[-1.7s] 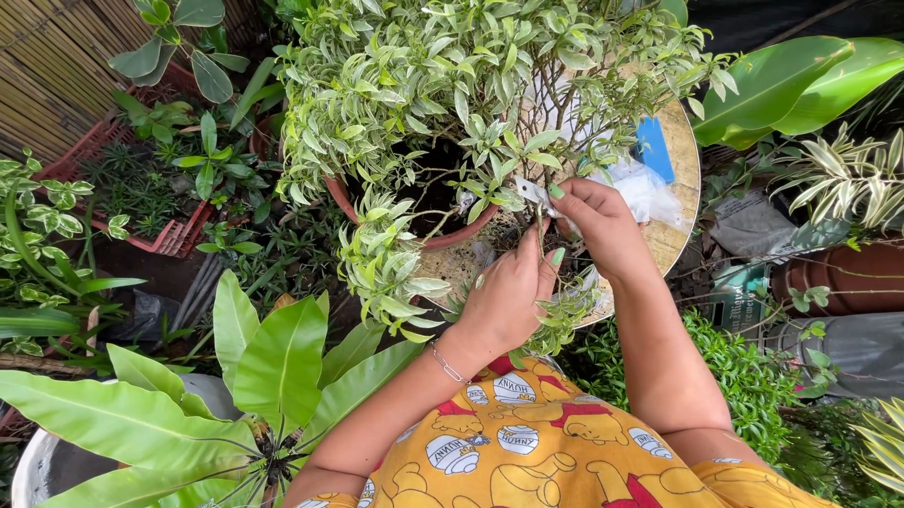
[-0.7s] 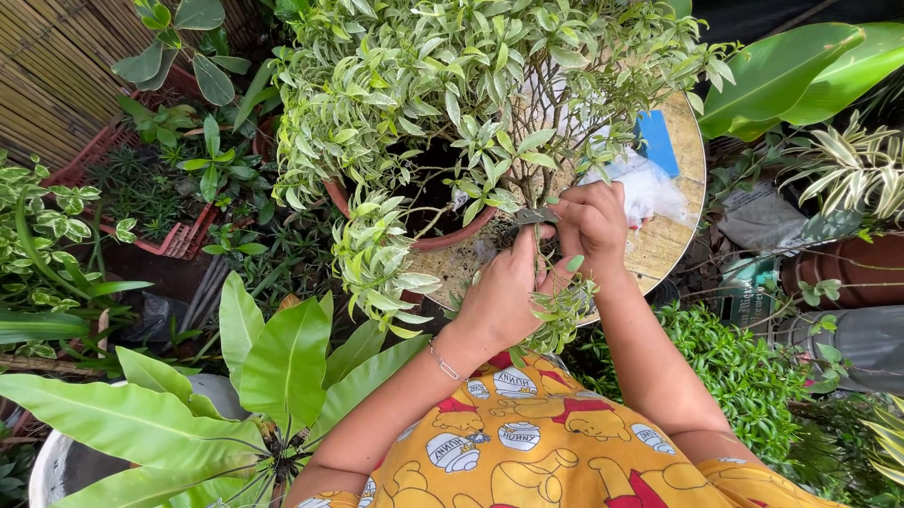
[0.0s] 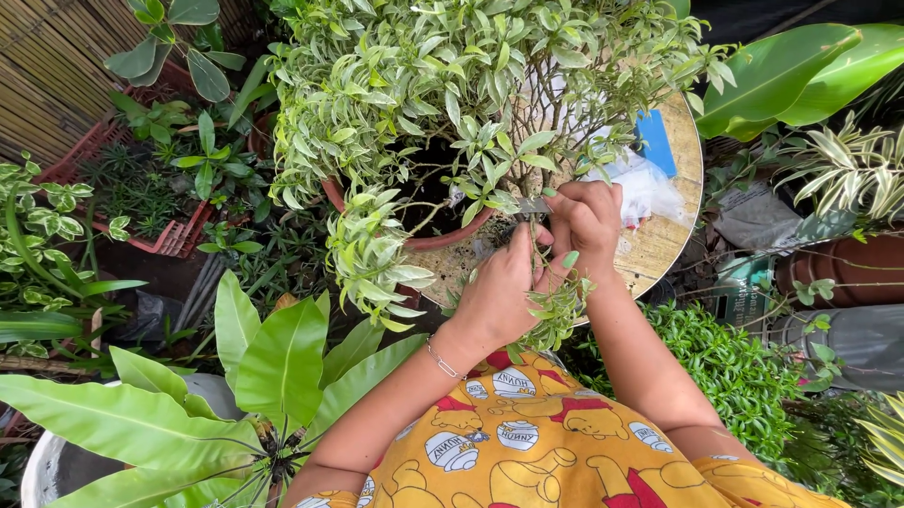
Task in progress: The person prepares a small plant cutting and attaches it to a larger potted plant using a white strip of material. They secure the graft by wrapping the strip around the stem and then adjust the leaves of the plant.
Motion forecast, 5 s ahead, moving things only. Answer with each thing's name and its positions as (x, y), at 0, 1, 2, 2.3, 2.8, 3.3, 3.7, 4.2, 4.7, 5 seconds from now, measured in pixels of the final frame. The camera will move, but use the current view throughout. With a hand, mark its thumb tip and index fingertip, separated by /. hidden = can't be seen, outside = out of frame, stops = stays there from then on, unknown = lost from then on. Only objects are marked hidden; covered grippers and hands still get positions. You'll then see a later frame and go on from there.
small metal blade: (534, 206) (538, 213) (558, 178) (542, 183) (583, 157) (582, 181) (592, 177) (593, 210) stops
small leafy plant cutting: (555, 310) (553, 316) (528, 314) (528, 314) (565, 315) (555, 321) (586, 320) (634, 302) (643, 302) (650, 300)
left hand: (568, 277)/(544, 241) (556, 252)/(570, 251) (563, 249)/(542, 245) (564, 249)/(540, 248) (569, 245)/(547, 251) (546, 217)/(572, 237) (576, 221)/(596, 239) (620, 215)/(633, 228) (629, 216)/(642, 228) (631, 213)/(644, 223)
right hand: (548, 204)/(551, 200) (559, 218)/(542, 185) (583, 188)/(565, 181) (565, 185)/(553, 177) (610, 162)/(587, 151) (613, 188)/(599, 186) (608, 194)/(604, 181) (634, 205)/(625, 193) (640, 208)/(632, 191) (637, 206)/(633, 191)

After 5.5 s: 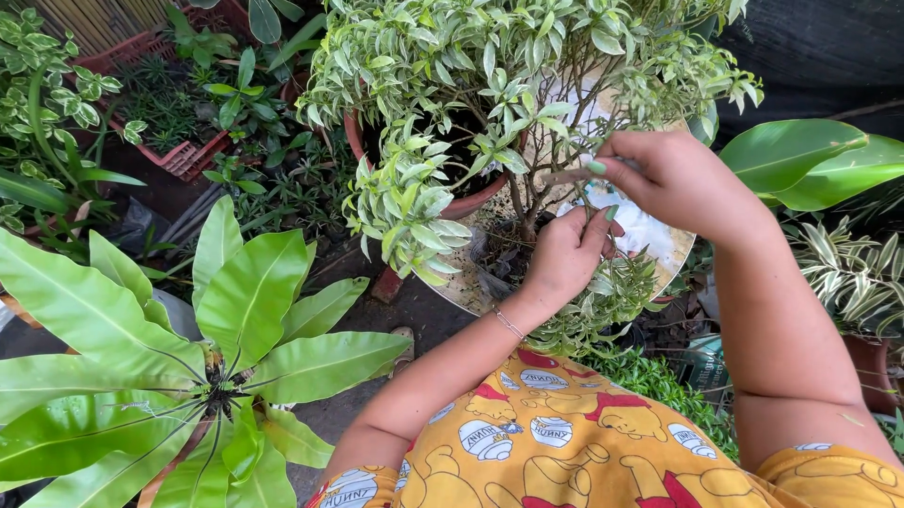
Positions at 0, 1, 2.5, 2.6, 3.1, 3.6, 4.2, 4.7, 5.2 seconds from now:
small metal blade: (568, 176) (580, 176) (584, 182) (580, 173) (575, 163) (574, 162) (562, 163) stops
small leafy plant cutting: (605, 299) (612, 290) (642, 283) (640, 282) (640, 282) (639, 282) (626, 281) stops
left hand: (608, 215)/(617, 233) (613, 203)/(620, 223) (629, 196)/(636, 214) (630, 194)/(642, 210) (630, 194)/(641, 210) (629, 192)/(643, 210) (622, 193)/(633, 212) (621, 195)/(633, 213) (621, 200)/(620, 227)
right hand: (599, 171)/(605, 170) (600, 169)/(605, 158) (602, 182)/(606, 163) (604, 162)/(612, 150) (591, 149)/(618, 151) (583, 148)/(615, 147) (572, 147)/(614, 138) (578, 160)/(598, 156) (569, 168)/(572, 162)

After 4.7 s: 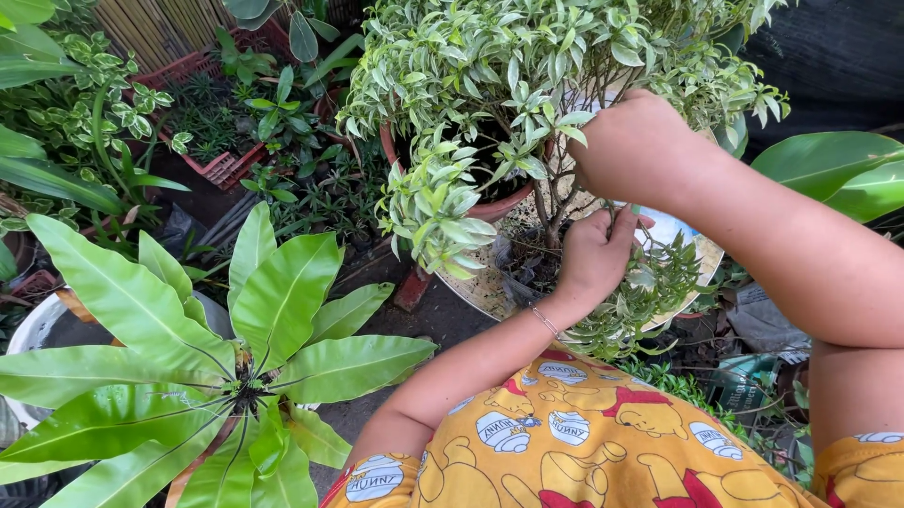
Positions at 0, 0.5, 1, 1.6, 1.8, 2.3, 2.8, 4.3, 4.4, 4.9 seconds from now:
small metal blade: (577, 174) (576, 172) (576, 170) (577, 178) (579, 184) (587, 189) (571, 175) (550, 204) (548, 183) (567, 187)
small leafy plant cutting: (640, 296) (637, 300) (633, 297) (629, 294) (629, 295) (636, 299) (633, 296) (591, 319) (590, 320) (583, 314)
variegated shrub in black plastic bag: (596, 130) (596, 130) (596, 130) (596, 130) (596, 130) (596, 130) (596, 130) (603, 139) (599, 135) (609, 148)
left hand: (635, 209)/(647, 227) (636, 214)/(634, 241) (630, 207)/(646, 225) (626, 208)/(639, 223) (628, 212)/(640, 226) (636, 217)/(647, 234) (627, 213)/(637, 229) (583, 244)/(591, 248) (578, 245)/(582, 244) (567, 253)/(552, 218)
right hand: (592, 175)/(612, 171) (584, 182)/(586, 176) (592, 154)/(601, 147) (596, 166)/(599, 162) (601, 171)/(607, 169) (606, 174)/(609, 171) (599, 164)/(600, 156) (579, 197)/(575, 201) (578, 184)/(578, 186) (588, 199)/(587, 204)

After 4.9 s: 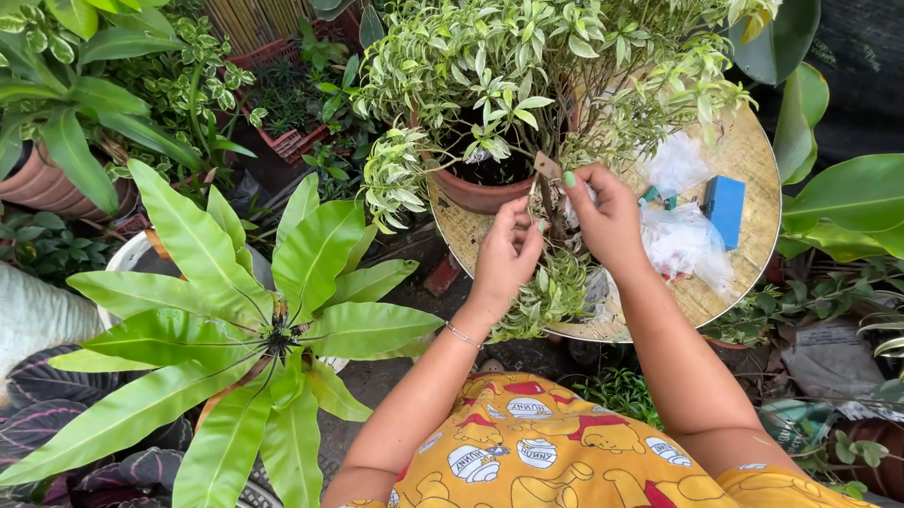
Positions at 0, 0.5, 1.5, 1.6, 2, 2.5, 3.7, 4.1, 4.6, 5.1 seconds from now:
small metal blade: (548, 168) (524, 160) (504, 145) (503, 145) (508, 165) (530, 148) hidden hidden (531, 182) hidden
small leafy plant cutting: (548, 294) (514, 276) (443, 238) (445, 236) (446, 232) (436, 193) (442, 180) stops
left hand: (539, 232)/(529, 197) (516, 210)/(532, 204) (479, 183)/(487, 197) (479, 184)/(485, 197) (479, 179)/(485, 190) (477, 151)/(490, 161) (502, 141)/(505, 151) (495, 143)/(498, 149) (492, 136)/(489, 141) (492, 135)/(494, 143)
right hand: (566, 181)/(568, 187) (541, 171)/(542, 176) (518, 159)/(516, 168) (515, 157)/(518, 165) (515, 167)/(509, 167) (536, 158)/(529, 162) (535, 167)/(531, 162) (524, 171)/(529, 153) (545, 192)/(535, 188) (526, 177)/(531, 157)

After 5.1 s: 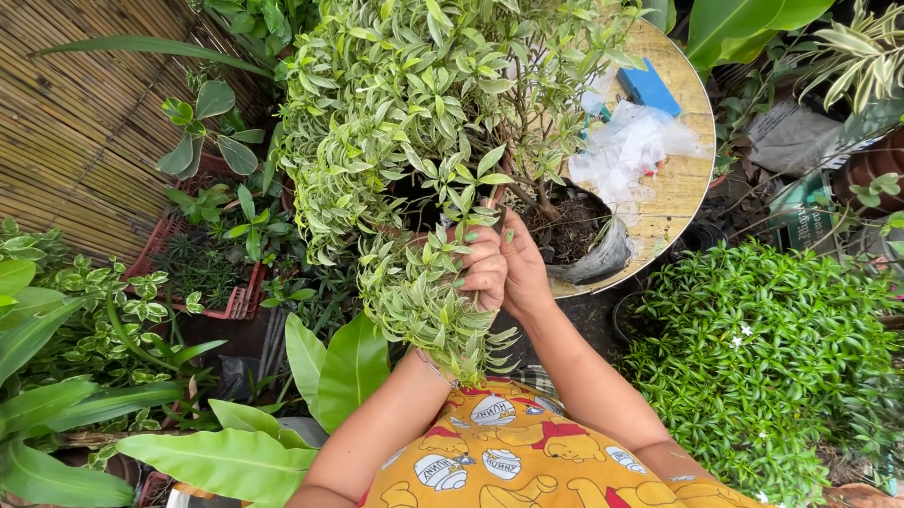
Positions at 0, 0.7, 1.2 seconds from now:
left hand: (455, 233)/(464, 240) (470, 231)/(467, 245) (474, 233)/(473, 249)
right hand: (506, 231)/(490, 205) (497, 238)/(493, 223) (513, 232)/(501, 222)

